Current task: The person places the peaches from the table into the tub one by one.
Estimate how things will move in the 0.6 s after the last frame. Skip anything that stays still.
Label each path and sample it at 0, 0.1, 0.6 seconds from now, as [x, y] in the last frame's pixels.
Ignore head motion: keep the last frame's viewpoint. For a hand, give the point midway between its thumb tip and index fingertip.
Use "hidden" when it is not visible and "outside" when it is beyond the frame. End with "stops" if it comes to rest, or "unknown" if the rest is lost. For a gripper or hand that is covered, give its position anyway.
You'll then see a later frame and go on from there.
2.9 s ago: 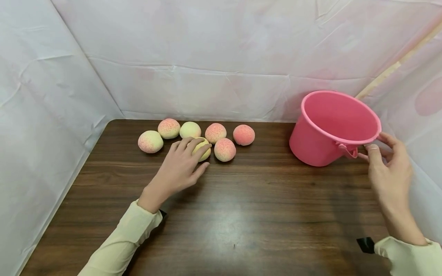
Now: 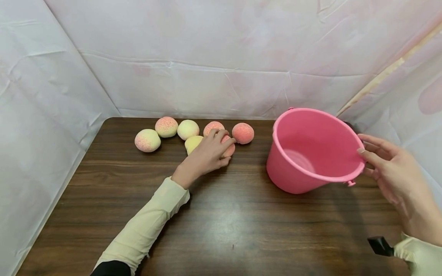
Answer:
pink plastic bucket: [313, 150] [311, 151] [307, 157]
pink speckled peach: [225, 146] [226, 145] [229, 133]
left hand: [230, 149] [230, 146] [233, 135]
right hand: [361, 144] [359, 145] [352, 150]

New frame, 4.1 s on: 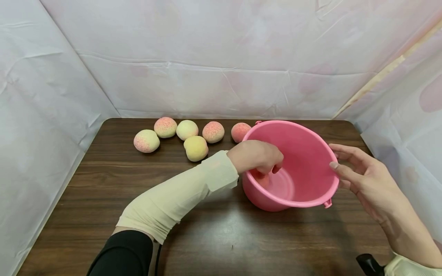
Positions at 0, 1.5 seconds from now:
left hand: [268, 174] [274, 112]

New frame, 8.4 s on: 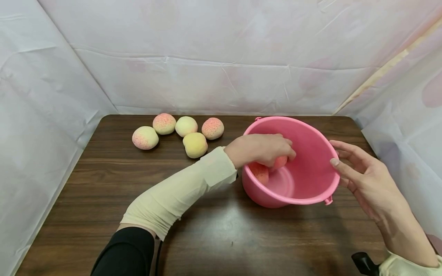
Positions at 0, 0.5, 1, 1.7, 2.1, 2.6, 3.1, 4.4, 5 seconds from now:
left hand: [281, 165] [282, 162] [281, 163] [289, 149] [283, 135] [269, 119] [247, 114] [206, 139] [205, 144]

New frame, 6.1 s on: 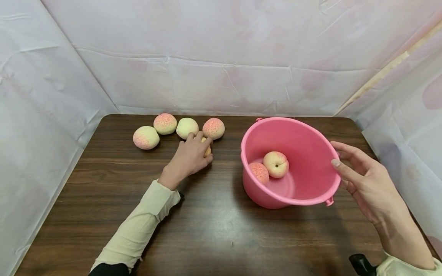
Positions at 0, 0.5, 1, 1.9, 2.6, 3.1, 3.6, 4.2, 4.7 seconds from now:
yellow peach: [200, 147] [203, 142] [211, 136] [231, 124] [261, 130] [271, 137] [275, 147] [270, 153] [268, 155]
left hand: [210, 148] [212, 144] [220, 138] [243, 127] [274, 135] [282, 148] [280, 159] [278, 162] [275, 163]

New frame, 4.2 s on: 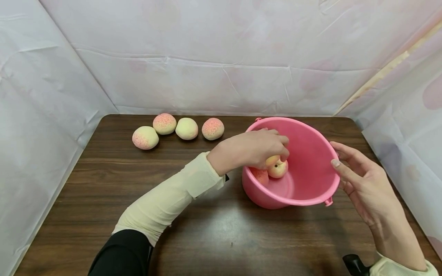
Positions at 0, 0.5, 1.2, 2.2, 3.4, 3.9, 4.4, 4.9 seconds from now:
left hand: [277, 162] [275, 163] [277, 160] [280, 134] [235, 113] [227, 119] [223, 126] [223, 126]

